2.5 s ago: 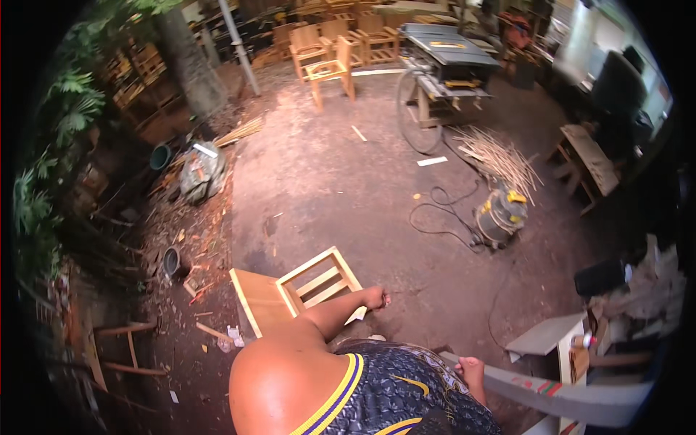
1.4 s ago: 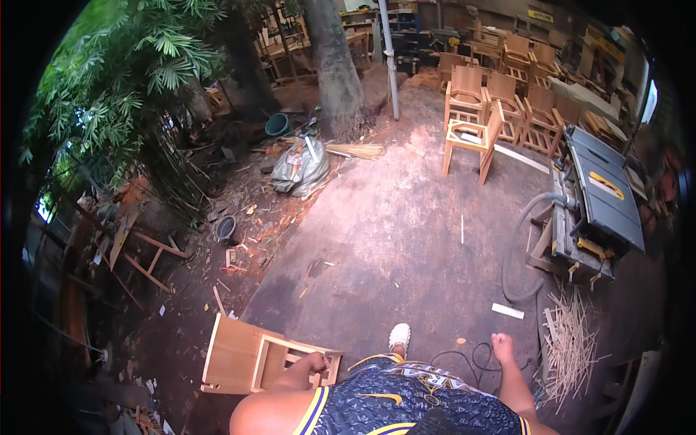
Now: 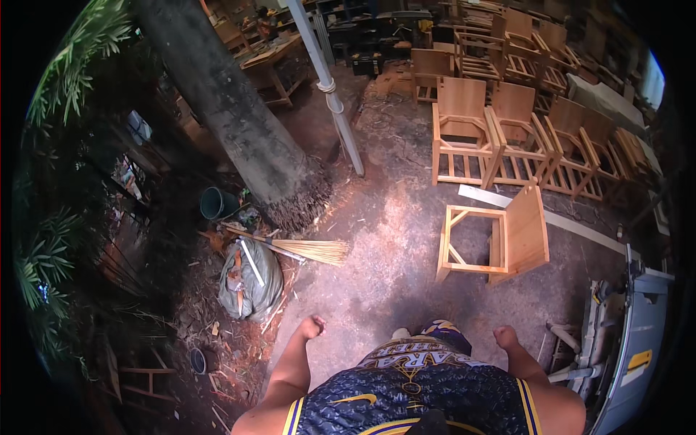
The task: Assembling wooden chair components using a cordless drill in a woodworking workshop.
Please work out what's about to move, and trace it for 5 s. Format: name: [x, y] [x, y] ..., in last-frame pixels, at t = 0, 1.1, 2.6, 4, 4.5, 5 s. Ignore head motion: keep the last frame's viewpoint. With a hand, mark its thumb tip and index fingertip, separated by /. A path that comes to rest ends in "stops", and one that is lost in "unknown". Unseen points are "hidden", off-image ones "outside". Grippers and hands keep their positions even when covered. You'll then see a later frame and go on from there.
left hand: [322, 330]/[324, 325] [369, 116]/[370, 116] [273, 109]/[273, 109] [195, 132]/[197, 132] [180, 134]/[180, 134] [178, 119]/[178, 120]
right hand: [493, 333]/[497, 336] [443, 126]/[445, 129] [345, 83]/[350, 83] [212, 93]/[215, 94] [199, 82]/[200, 83] [209, 67]/[210, 66]

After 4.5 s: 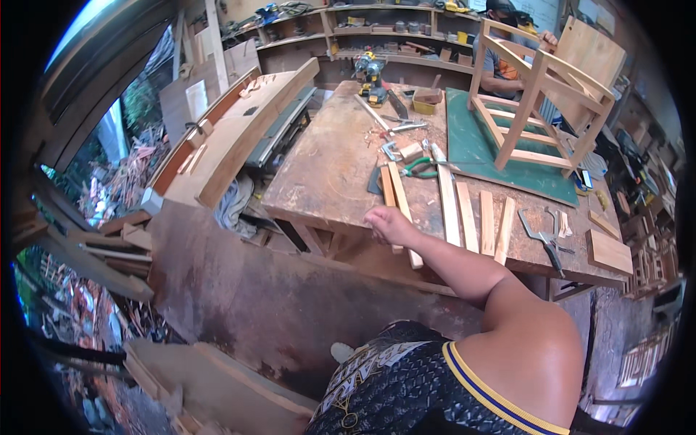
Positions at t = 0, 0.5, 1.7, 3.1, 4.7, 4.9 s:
left hand: [278, 395]/[282, 397] [224, 314]/[224, 318] [230, 257]/[232, 259] [285, 244]/[284, 245] [616, 355]/[614, 356] [604, 319]/[603, 321]
right hand: [366, 218]/[366, 226] [358, 105]/[359, 103] [368, 79]/[370, 80] [421, 286]/[426, 298] outside [580, 415]/[578, 417]

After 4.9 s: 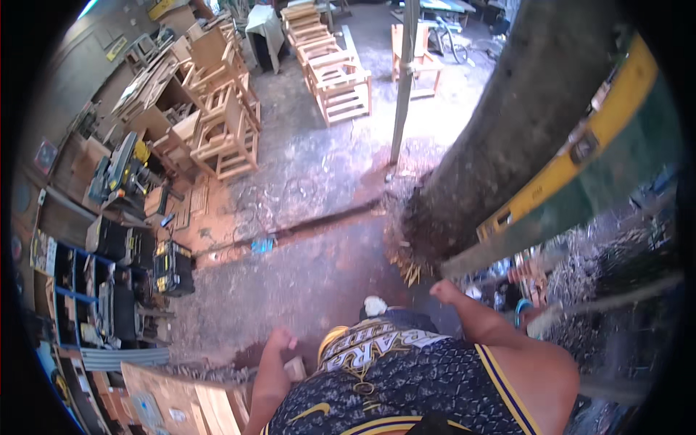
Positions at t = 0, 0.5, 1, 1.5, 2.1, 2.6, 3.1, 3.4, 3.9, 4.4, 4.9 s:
grey and yellow cordless drill: hidden hidden hidden hidden hidden [415, 26] [415, 26] [410, 27] [452, 50] [526, 71] [548, 98]
left hand: [295, 329]/[298, 333] [261, 233]/[262, 234] [281, 142]/[282, 144] [334, 84]/[333, 86] [391, 64]/[389, 65] [412, 57]/[412, 58] [446, 63]/[447, 66] [472, 66]/[473, 68] [470, 60]/[470, 62] [452, 56]/[452, 56] [508, 56]/[508, 56]
right hand: [439, 296]/[441, 298] [404, 192]/[412, 196] [399, 154]/[400, 155] [388, 6]/[393, 4] [466, 65]/[467, 68] [473, 48]/[473, 50] [424, 29]/[425, 29] [411, 19]/[412, 20] [455, 44]/[452, 44] [523, 64]/[525, 66] [547, 93]/[549, 97]

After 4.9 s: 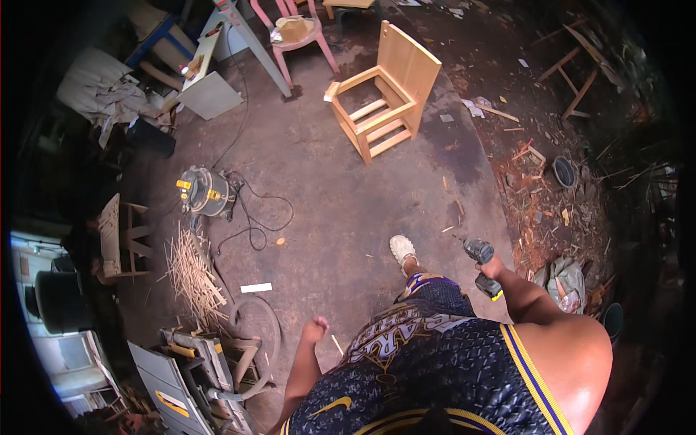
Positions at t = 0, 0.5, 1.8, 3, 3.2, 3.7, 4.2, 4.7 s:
grey and yellow cordless drill: [484, 266] [438, 175] [422, 110] [419, 102] stops
small wooden corner brace: [331, 91] [331, 91] [337, 96] [353, 103] [354, 101] [347, 103] stops
left hand: [324, 320]/[326, 322] [295, 186]/[295, 184] [337, 105]/[328, 100] [349, 111]/[353, 111] [341, 102]/[341, 101] [350, 98]/[351, 101] stops
right hand: [475, 264]/[475, 253] [431, 175]/[432, 169] [415, 110]/[419, 106] [354, 98]/[354, 104] [349, 98]/[351, 105] [345, 98]/[346, 105] [345, 99]/[347, 105] [341, 110]/[344, 112]

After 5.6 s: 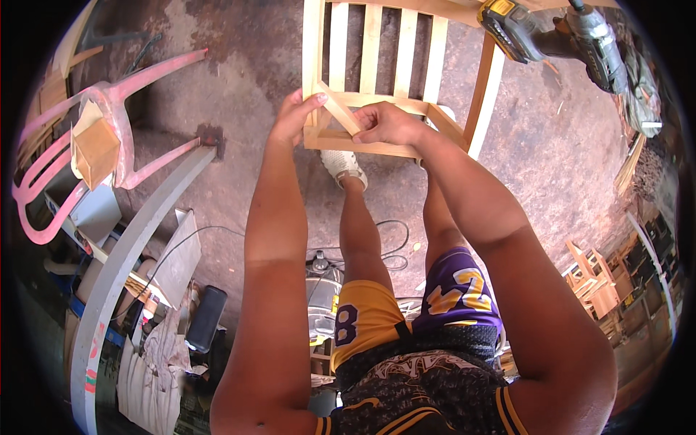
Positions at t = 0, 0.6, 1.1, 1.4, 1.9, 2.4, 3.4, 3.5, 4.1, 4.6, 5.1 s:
small wooden corner brace: [339, 111] [341, 115] [346, 119] [350, 119] [350, 124] [350, 119] [349, 121] [349, 121] [350, 121] stops
small metal screw: hidden hidden hidden hidden [288, 40] [337, 70] [335, 86] [334, 86] [334, 88] stops
left hand: [323, 96]/[324, 90] [337, 95]/[317, 92] [330, 94]/[302, 82] [340, 90]/[297, 72] [338, 93]/[282, 72] [337, 95]/[280, 72] [333, 99]/[284, 73] [333, 99]/[284, 73] [334, 99]/[287, 72] [337, 98]/[289, 73] [344, 97]/[300, 69]
right hand: [355, 142]/[351, 129] [355, 143]/[353, 132] [340, 85]/[342, 77] [301, 77]/[298, 71] [297, 82]/[292, 80] [345, 74]/[340, 72] [343, 92]/[338, 86] [343, 92]/[338, 86] [341, 92]/[335, 86] [337, 94]/[339, 96] [348, 73]/[356, 80]

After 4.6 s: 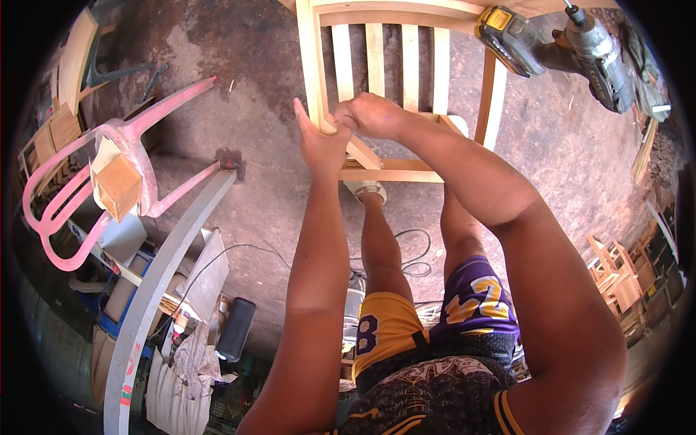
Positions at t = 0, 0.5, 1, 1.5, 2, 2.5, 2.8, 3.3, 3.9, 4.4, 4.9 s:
grey and yellow cordless drill: [557, 54] [557, 54] [554, 47] [467, 142] [449, 148] [446, 147] [445, 147] [443, 146] [443, 143] stops
left hand: [344, 125]/[294, 104] [351, 124]/[305, 99] [343, 126]/[311, 102] [345, 126]/[313, 101] [340, 131]/[311, 106] [342, 131]/[313, 105] [342, 130]/[314, 106] [343, 132]/[313, 104] [347, 150]/[337, 128] [365, 150]/[313, 150] [335, 142]/[315, 124]
right hand: [344, 121]/[346, 122] [351, 101]/[361, 105] [533, 54]/[530, 31] [454, 123]/[449, 127] [432, 131]/[422, 133] [429, 129]/[418, 131] [428, 131]/[418, 133] [424, 133]/[416, 138] [428, 133]/[421, 137] stops

